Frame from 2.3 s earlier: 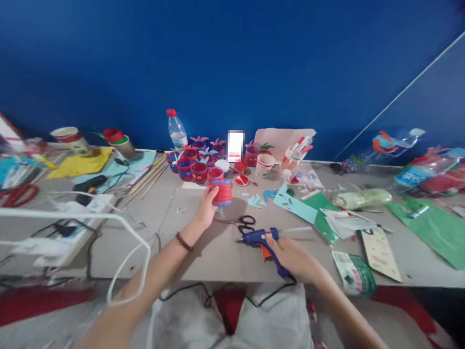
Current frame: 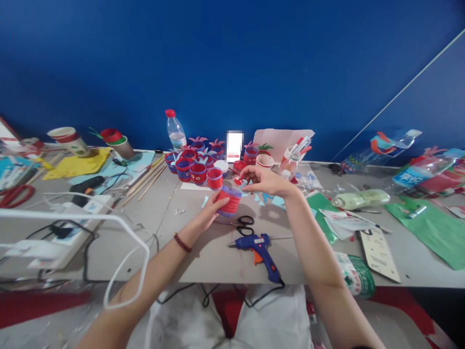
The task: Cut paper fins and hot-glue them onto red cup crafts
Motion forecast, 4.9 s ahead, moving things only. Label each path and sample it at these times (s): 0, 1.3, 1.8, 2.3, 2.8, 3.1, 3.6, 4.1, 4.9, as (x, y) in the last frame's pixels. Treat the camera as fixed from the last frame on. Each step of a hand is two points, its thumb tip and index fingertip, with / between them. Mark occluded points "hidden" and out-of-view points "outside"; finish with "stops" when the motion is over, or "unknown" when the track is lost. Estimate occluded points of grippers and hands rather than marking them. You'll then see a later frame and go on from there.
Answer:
left hand: (229, 198)/(232, 192) (234, 202)/(234, 189) (235, 204)/(233, 192) (233, 202)/(231, 191) (231, 198)/(230, 191) (229, 197)/(228, 190) (228, 196)/(227, 189) (231, 200)/(222, 187) (229, 203)/(223, 186)
right hand: (243, 189)/(240, 181) (236, 198)/(231, 185) (237, 200)/(229, 186) (235, 202)/(227, 188) (234, 204)/(225, 190) (233, 204)/(226, 190) (232, 203)/(224, 190) (239, 202)/(230, 188) (236, 186)/(239, 188)

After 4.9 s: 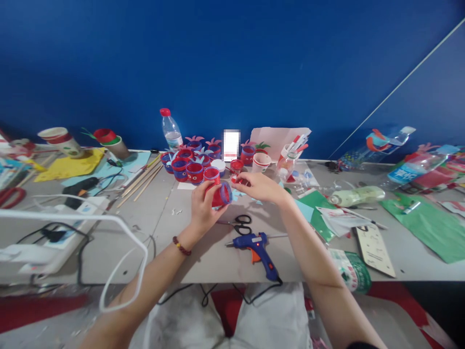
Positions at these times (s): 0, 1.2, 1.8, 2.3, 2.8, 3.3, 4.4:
red cup craft with blue trim: (221, 195) (220, 195) (212, 191) (217, 200) stops
light blue paper fin: (235, 193) (233, 195) (223, 186) (225, 191) (225, 193) stops
left hand: (226, 202)/(220, 186) (223, 200)/(220, 187) (221, 194)/(211, 179) (223, 196)/(220, 187) (226, 199)/(222, 187) (228, 201)/(223, 188) (228, 202)/(225, 187)
right hand: (232, 185)/(236, 187) (231, 195)/(236, 201) (235, 181)/(232, 182) (224, 199)/(223, 190) (227, 199)/(229, 194) stops

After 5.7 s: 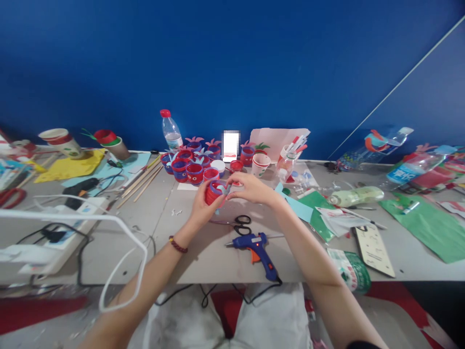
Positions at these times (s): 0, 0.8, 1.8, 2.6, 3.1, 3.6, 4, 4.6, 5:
left hand: (223, 196)/(214, 181) (220, 196)/(213, 181) (222, 195)/(208, 179) stops
right hand: (226, 197)/(227, 189) (225, 189)/(229, 179) (223, 193)/(221, 176) (227, 185)/(224, 175) (227, 189)/(223, 175) (225, 190)/(222, 177) (226, 187)/(222, 176) (239, 173)/(242, 171) (249, 161)/(252, 164)

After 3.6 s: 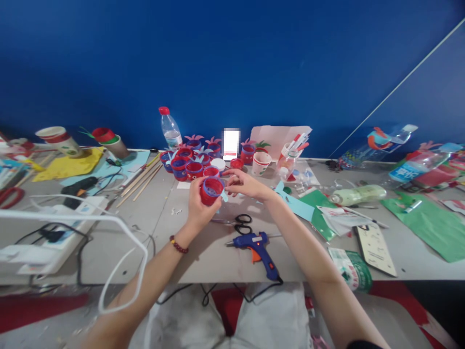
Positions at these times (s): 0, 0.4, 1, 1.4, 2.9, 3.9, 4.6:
red cup craft with blue trim: (211, 191) (210, 190) (212, 190) (211, 191) (216, 197) (219, 199) (221, 199)
light blue paper fin: (225, 195) (223, 191) (227, 189) (225, 187) (215, 178) stops
left hand: (218, 196)/(208, 179) (217, 194)/(205, 179) (224, 196)/(209, 178) (224, 195)/(208, 179) (220, 189)/(214, 181) (225, 196)/(220, 185) (227, 199)/(222, 185)
right hand: (225, 190)/(222, 176) (226, 186)/(223, 175) (239, 172)/(243, 170) (250, 160)/(253, 162) (248, 166)/(251, 165) (248, 166)/(248, 163) (247, 169)/(244, 166)

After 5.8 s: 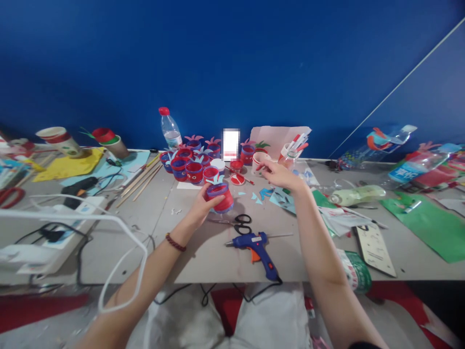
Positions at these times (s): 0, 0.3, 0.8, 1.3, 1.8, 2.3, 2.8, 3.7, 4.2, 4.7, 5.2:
red cup craft with blue trim: (220, 199) (223, 197) (227, 198) (228, 196) (230, 193) (230, 192) (229, 185) stops
light blue paper fin: (217, 179) (218, 179) (225, 180) (230, 179) (229, 178) (229, 178) (229, 171) (229, 171) (229, 171) (229, 171) hidden
large white paper sheet: (278, 140) (278, 140) (278, 140) (278, 140) (278, 140) (278, 140) (278, 140) (279, 139) (296, 114) (362, 17) (249, 140)
left hand: (224, 197)/(219, 185) (227, 199)/(220, 184) (225, 194)/(218, 185) (232, 204)/(223, 185) (233, 202)/(225, 183) (227, 202)/(223, 207) (231, 209)/(235, 203) (229, 209)/(234, 200) (229, 209)/(234, 200) (228, 204)/(232, 198) (226, 210)/(227, 206)
right hand: (265, 172)/(256, 170) (275, 179)/(268, 173) (255, 179)/(256, 180) (245, 184)/(245, 184) (235, 200)/(232, 171) (234, 198)/(232, 170) (261, 152)/(260, 143) (274, 131)/(268, 132) (306, 95)/(299, 104) outside (289, 117)/(285, 114)

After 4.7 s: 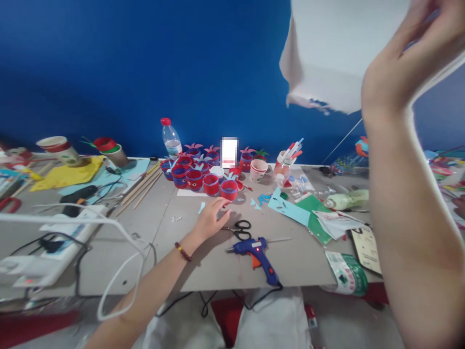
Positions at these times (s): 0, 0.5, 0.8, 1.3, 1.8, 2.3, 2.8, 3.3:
large white paper sheet: (340, 50) (248, 149) (243, 165) (223, 147) (188, 128) (197, 150) (196, 146) (216, 148)
black-handled scissors: (237, 229) (237, 229) (237, 229) (237, 229) (237, 228) (241, 222) (246, 200) (244, 203)
left hand: (228, 211)/(232, 205) (227, 216)/(228, 212) (219, 205)/(221, 206) (216, 198)/(216, 197) (206, 190)/(213, 200) (207, 193)/(207, 203) (212, 187)/(206, 191) (229, 179)/(224, 183)
right hand: outside/(392, 4) (284, 129)/(279, 126) (279, 143)/(275, 142) (267, 181)/(263, 179) (242, 231)/(242, 228) (249, 223)/(246, 222) (243, 210)/(244, 207) (241, 206)/(242, 210)

